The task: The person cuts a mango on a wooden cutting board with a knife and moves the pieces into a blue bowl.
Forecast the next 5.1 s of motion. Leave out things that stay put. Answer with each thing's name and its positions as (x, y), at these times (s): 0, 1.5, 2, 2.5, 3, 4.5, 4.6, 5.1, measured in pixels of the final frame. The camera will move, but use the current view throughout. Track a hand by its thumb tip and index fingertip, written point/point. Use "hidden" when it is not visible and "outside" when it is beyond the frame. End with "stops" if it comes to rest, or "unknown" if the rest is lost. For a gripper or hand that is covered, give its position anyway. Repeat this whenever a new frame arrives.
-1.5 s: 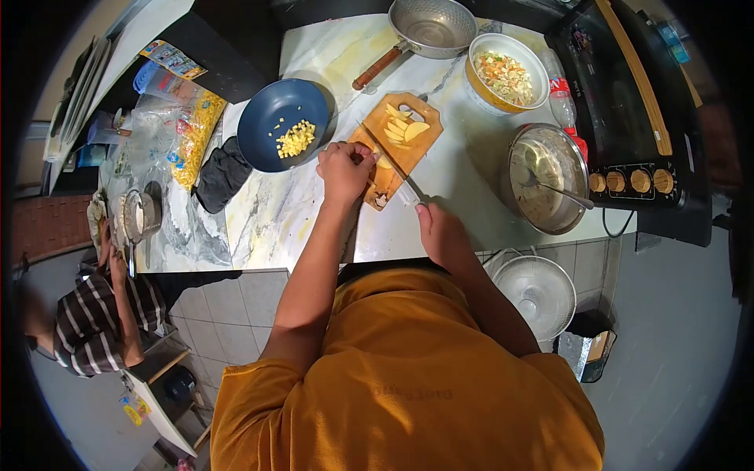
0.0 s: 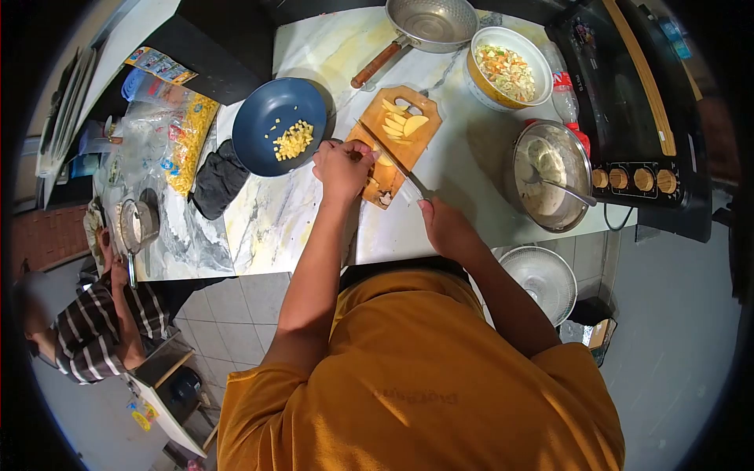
right hand: (422, 201)/(430, 212) (420, 206)/(432, 217) (422, 206)/(434, 218) (420, 206)/(431, 218) (418, 205)/(430, 214) (419, 213)/(430, 225) stops

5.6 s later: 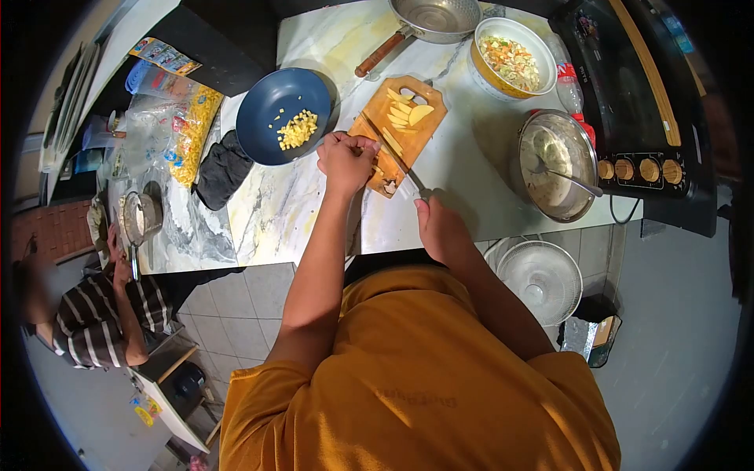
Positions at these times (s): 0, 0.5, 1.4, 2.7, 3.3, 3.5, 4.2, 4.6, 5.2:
long kitchen knife: (403, 164) (403, 165) (424, 166) (417, 161) (455, 157) (441, 157) (421, 168) (436, 157) (432, 161)
mango slice: (389, 144) (388, 143) (389, 141) (366, 152) (386, 147) (393, 146) (392, 147) (391, 146) (371, 156)
left hand: (376, 148)/(370, 147) (376, 148)/(370, 147) (355, 148)/(353, 146) (348, 158)/(345, 150) (401, 139)/(402, 132) (385, 155)/(389, 148) (391, 155)/(382, 152) (399, 154)/(385, 143) (388, 159)/(382, 155)
right hand: (417, 202)/(429, 211) (418, 201)/(429, 211) (446, 199)/(454, 212) (442, 199)/(451, 210) (471, 197)/(471, 212) (463, 196)/(462, 210) (445, 202)/(448, 218) (457, 197)/(456, 211) (454, 197)/(453, 211)

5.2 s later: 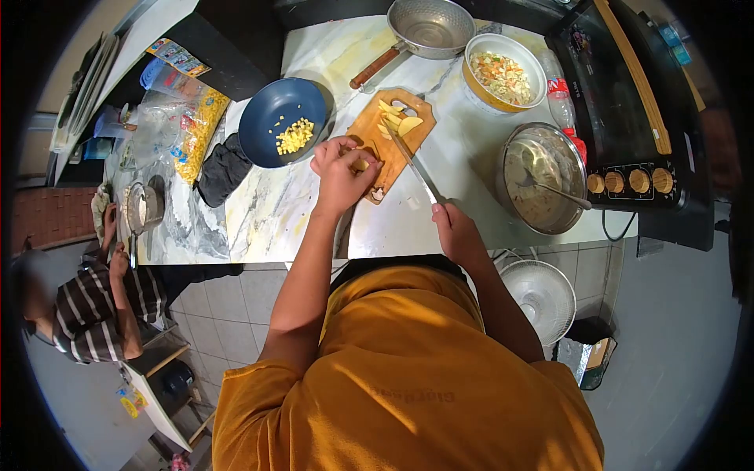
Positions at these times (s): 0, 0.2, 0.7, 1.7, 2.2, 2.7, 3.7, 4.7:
long kitchen knife: (418, 171) (416, 173) (417, 169) (405, 172) (400, 171) (397, 171) (403, 174) (410, 176)
mango slice: (360, 164) (358, 164) (366, 160) (380, 153) (379, 153) (377, 153) (373, 155) (358, 157)
right hand: (438, 206)/(438, 220) (434, 208)/(435, 221) (436, 205)/(438, 220) (423, 205)/(428, 219) (416, 204)/(424, 219) (409, 207)/(422, 217) (422, 209)/(431, 224) (430, 211)/(438, 225)

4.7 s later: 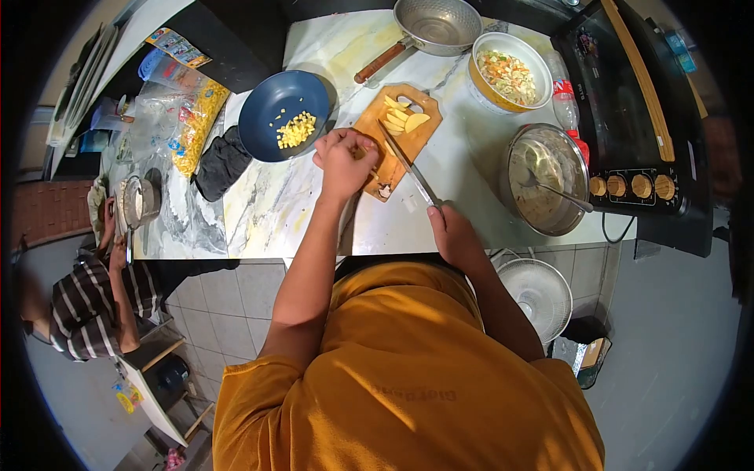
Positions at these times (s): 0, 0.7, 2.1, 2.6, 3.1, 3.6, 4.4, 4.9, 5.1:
mango slice: (360, 153) hidden hidden hidden hidden hidden hidden (378, 148) (379, 149)
left hand: (373, 154)/(367, 147) (388, 155)/(385, 149) (379, 156)/(377, 152) (380, 156)/(376, 151) (379, 155)/(376, 151) (379, 154)/(376, 150) (376, 156)/(374, 151) (382, 155)/(374, 143) (383, 154)/(375, 145)

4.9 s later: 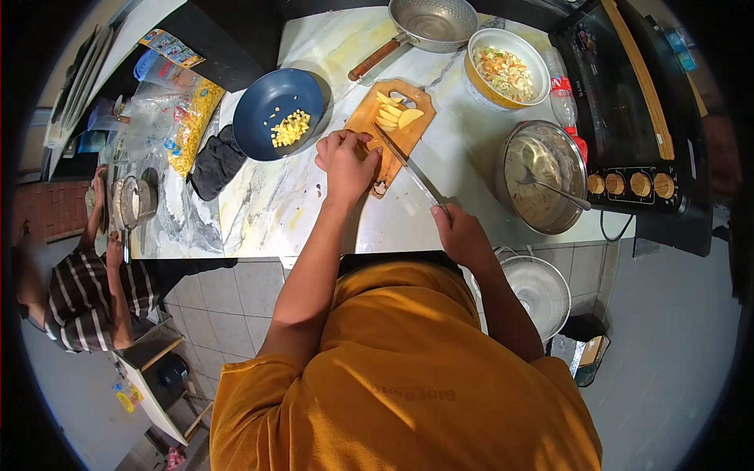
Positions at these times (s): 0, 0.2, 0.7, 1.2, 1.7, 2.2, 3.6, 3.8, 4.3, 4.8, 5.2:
long kitchen knife: (413, 172) (416, 171) (415, 166) (396, 168) (398, 160) (417, 161) (411, 163) (413, 163) (405, 161) (397, 162) (396, 160)
mango slice: (372, 146) (373, 147) (367, 151) (360, 156) (360, 156) (360, 156) hidden hidden hidden hidden hidden
mango slice: (410, 118) (410, 118) (410, 118) (410, 118) (410, 118) (410, 118) (374, 142) (379, 143) stops
left hand: (377, 153)/(368, 141) (377, 151)/(370, 142) (373, 148)/(369, 146) (342, 160)/(338, 157) (338, 159)/(336, 155) (353, 144)/(349, 138) (367, 147)/(362, 145) (373, 154)/(369, 152) (371, 147)/(363, 145) stops
right hand: (436, 208)/(443, 221) (438, 207)/(446, 222) (439, 202)/(450, 217) (423, 200)/(434, 213) (426, 196)/(436, 211) (439, 199)/(444, 218) (432, 198)/(430, 212) (433, 197)/(438, 210) (422, 197)/(431, 207) (414, 197)/(425, 207) (411, 198)/(421, 208)

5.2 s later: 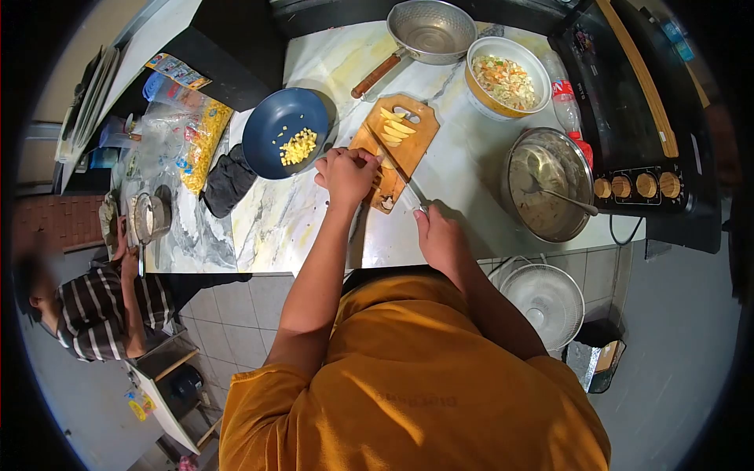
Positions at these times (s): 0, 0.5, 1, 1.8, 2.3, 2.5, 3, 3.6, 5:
long kitchen knife: (402, 175) (402, 174) (402, 174) (404, 174) (413, 188) (422, 201) (410, 184) (402, 174) (396, 173)
right hand: (417, 213)/(429, 221) (419, 211)/(431, 220) (417, 210)/(432, 214) (418, 206)/(436, 209) (427, 227)/(445, 227) (441, 241)/(457, 243) (421, 218)/(440, 218) (414, 210)/(431, 211) (412, 207)/(424, 210)

